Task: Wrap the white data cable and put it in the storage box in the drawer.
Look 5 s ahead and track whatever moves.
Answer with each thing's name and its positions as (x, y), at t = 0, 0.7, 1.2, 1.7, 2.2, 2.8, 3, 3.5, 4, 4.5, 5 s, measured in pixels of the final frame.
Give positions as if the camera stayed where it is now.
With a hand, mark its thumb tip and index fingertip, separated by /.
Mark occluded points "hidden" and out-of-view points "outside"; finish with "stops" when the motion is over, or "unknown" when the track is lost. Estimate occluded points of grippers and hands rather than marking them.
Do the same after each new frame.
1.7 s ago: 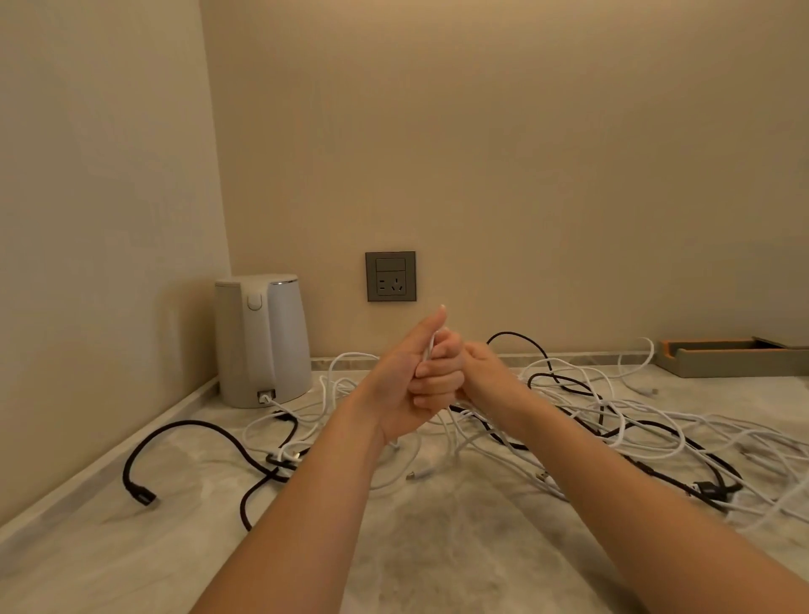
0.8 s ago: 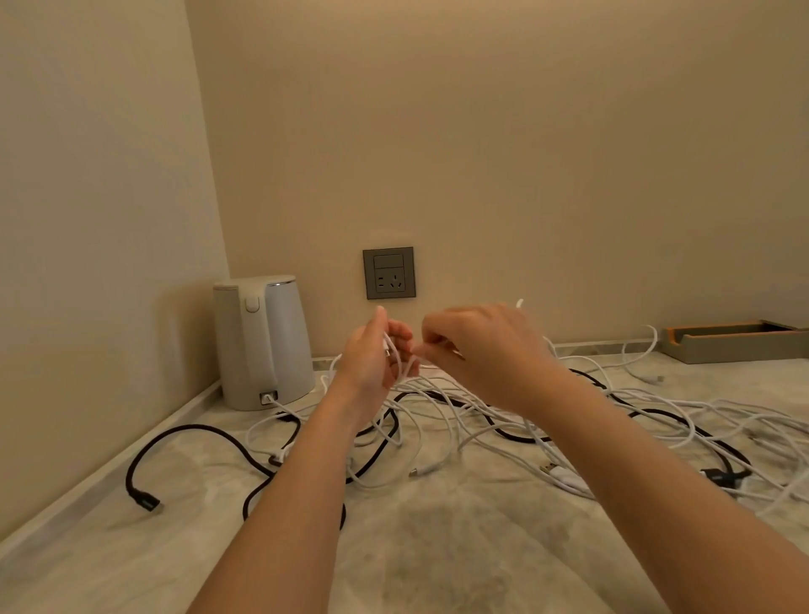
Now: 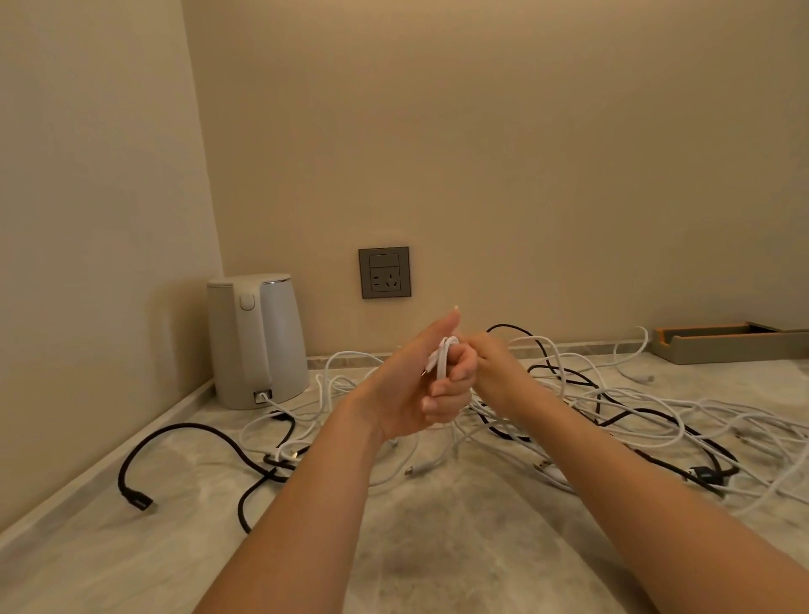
white USB data cable: (442, 356) (377, 354) (429, 357) (438, 366) (406, 338) (365, 350) (374, 353) (421, 363) (447, 361) (390, 338) (373, 351)
left hand: (462, 309)/(455, 377) (344, 304)/(379, 322) (422, 310)/(445, 359) (461, 322)/(447, 378) (405, 302)/(421, 328) (328, 305)/(359, 318) (337, 303)/(371, 320) (420, 312)/(439, 348) (444, 301)/(473, 370) (370, 288)/(398, 309) (344, 296)/(376, 319)
right hand: (423, 334)/(446, 372) (410, 378)/(430, 408) (434, 306)/(436, 325) (436, 320)/(487, 344) (424, 367)/(447, 401) (395, 364)/(400, 372) (390, 366)/(391, 384) (439, 287)/(443, 325) (444, 312)/(441, 345) (404, 405)/(430, 421) (393, 360)/(438, 377)

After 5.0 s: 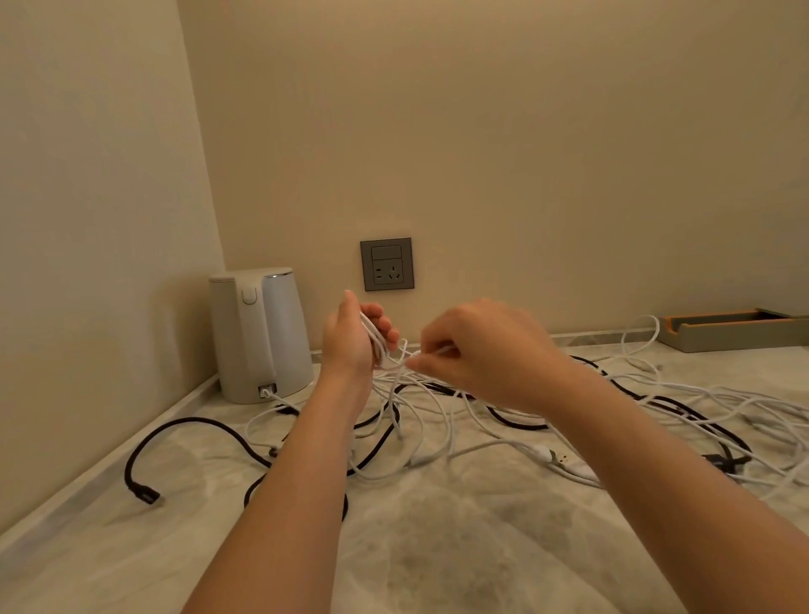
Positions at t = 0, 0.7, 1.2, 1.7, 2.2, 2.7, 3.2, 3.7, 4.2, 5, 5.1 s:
white USB data cable: (378, 343) (453, 354) (465, 365) (398, 337) (355, 346) (434, 353) (432, 355) (431, 353) (390, 333) (400, 359) (399, 361)
left hand: (348, 288)/(380, 311) (449, 291)/(487, 359) (493, 318)/(493, 346) (387, 283)/(407, 289) (331, 300)/(351, 304) (417, 283)/(469, 351) (448, 293)/(469, 361) (452, 293)/(471, 320) (379, 284)/(402, 281) (416, 313)/(424, 330) (415, 316)/(427, 330)
right hand: (398, 352)/(444, 368) (453, 303)/(472, 334) (467, 308)/(476, 348) (416, 378)/(425, 395) (361, 381)/(396, 401) (447, 285)/(455, 321) (452, 301)/(441, 330) (443, 310)/(443, 348) (400, 385)/(390, 389) (451, 334)/(454, 362) (459, 347)/(467, 373)

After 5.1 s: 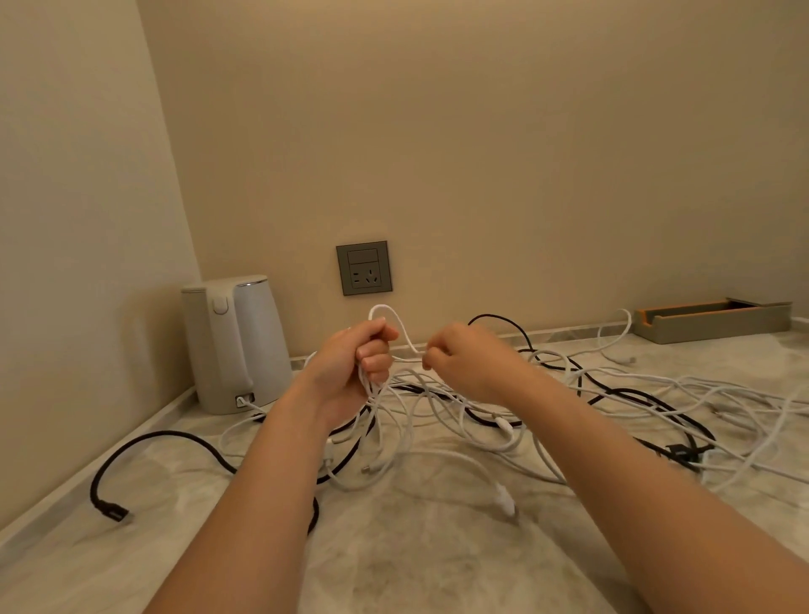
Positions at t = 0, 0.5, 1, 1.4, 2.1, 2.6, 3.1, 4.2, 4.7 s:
white USB data cable: (369, 365) (361, 344) (371, 355) (403, 362) (390, 372) (344, 347) (387, 338) (432, 338) (409, 337)
left hand: (384, 319)/(394, 333) (357, 290)/(391, 298) (380, 315)/(396, 333) (410, 303)/(440, 359) (396, 301)/(393, 332) (322, 299)/(331, 303) (406, 293)/(393, 335) (403, 285)/(426, 329) (363, 288)/(395, 334)
right hand: (429, 349)/(438, 374) (394, 385)/(420, 403) (377, 337)/(393, 358) (406, 320)/(420, 339) (406, 338)/(405, 374) (371, 363)/(405, 384) (405, 292)/(380, 323) (430, 281)/(439, 332) (415, 289)/(426, 344)

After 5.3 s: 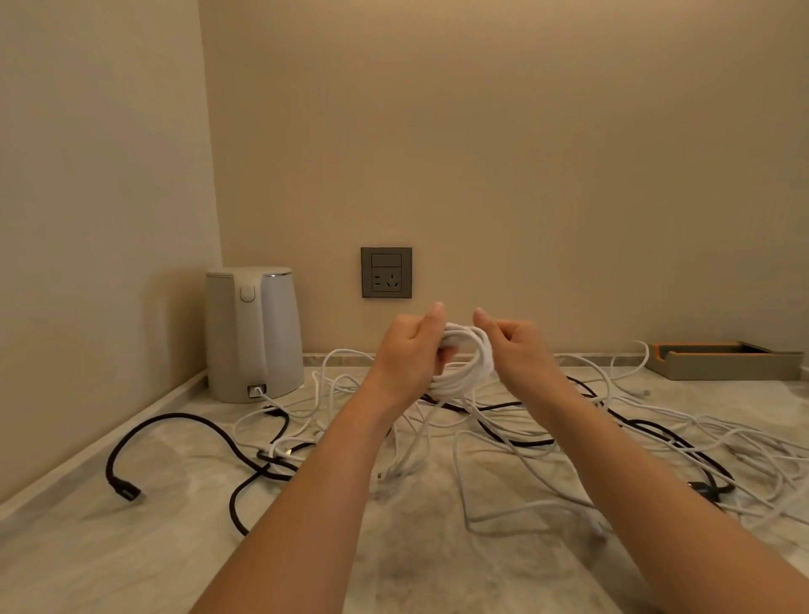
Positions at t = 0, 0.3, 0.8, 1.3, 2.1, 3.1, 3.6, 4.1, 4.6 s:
white USB data cable: (465, 360) (404, 332) (421, 351) (469, 367) (404, 340) (437, 347) (434, 356) (442, 350) (439, 337)
left hand: (439, 302)/(448, 355) (356, 291)/(387, 326) (407, 301)/(407, 357) (460, 300)/(473, 367) (360, 331)/(385, 351) (410, 314)/(434, 357) (405, 329)/(436, 363) (408, 320)/(439, 355) (403, 319)/(442, 336)
right hand: (470, 307)/(477, 360) (405, 363)/(415, 391) (404, 357)/(440, 371) (457, 305)/(459, 350) (428, 387)/(432, 380) (442, 337)/(435, 348) (439, 363)/(438, 349) (449, 353)/(437, 333) (440, 331)/(440, 332)

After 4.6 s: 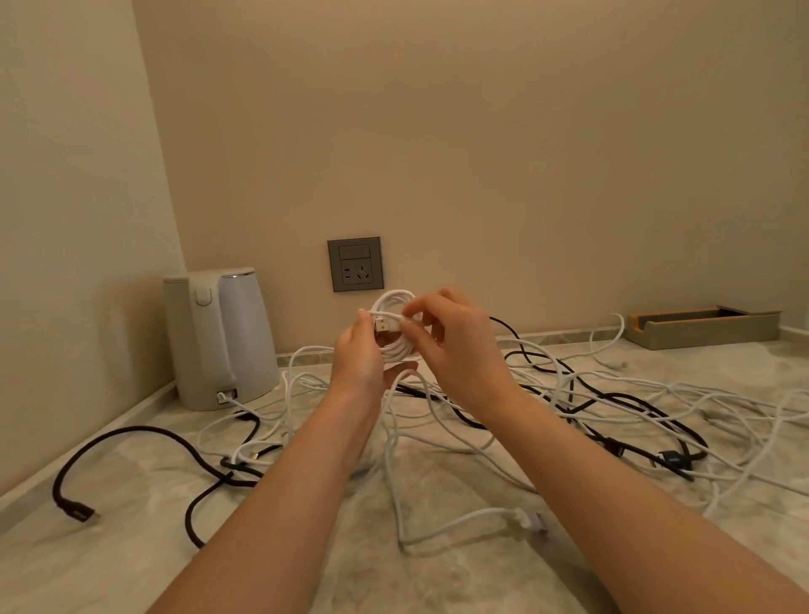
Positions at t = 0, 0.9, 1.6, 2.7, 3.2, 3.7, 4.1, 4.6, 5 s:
white USB data cable: (393, 324) (408, 266) hidden hidden hidden hidden hidden hidden hidden
left hand: (363, 309)/(403, 324) (384, 240)/(410, 267) outside outside outside outside outside outside (446, 529)/(421, 412)
right hand: (399, 319)/(399, 319) (422, 257)/(422, 241) outside outside unknown

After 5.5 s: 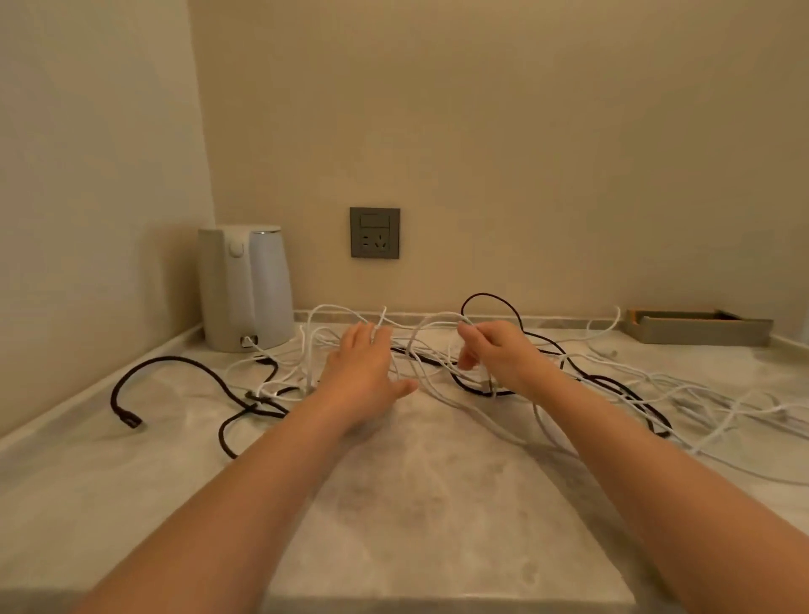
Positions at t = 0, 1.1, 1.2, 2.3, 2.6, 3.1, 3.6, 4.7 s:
white data cable: (442, 332) (461, 301) (456, 299) (442, 319) (410, 346) (403, 328) (372, 325) (394, 311)
left hand: (417, 378)/(387, 321) (409, 328)/(375, 307) (408, 312)/(379, 297) (435, 276)/(424, 315) (412, 279)/(420, 288) (380, 256)/(372, 282) (370, 251)/(349, 270) (338, 259)/(360, 278)
right hand: (455, 324)/(461, 367) (460, 297)/(455, 310) (459, 292)/(455, 305) (453, 273)/(423, 284) (404, 298)/(381, 302) (388, 325)/(387, 311) (367, 307)/(366, 316) (380, 305)/(394, 308)

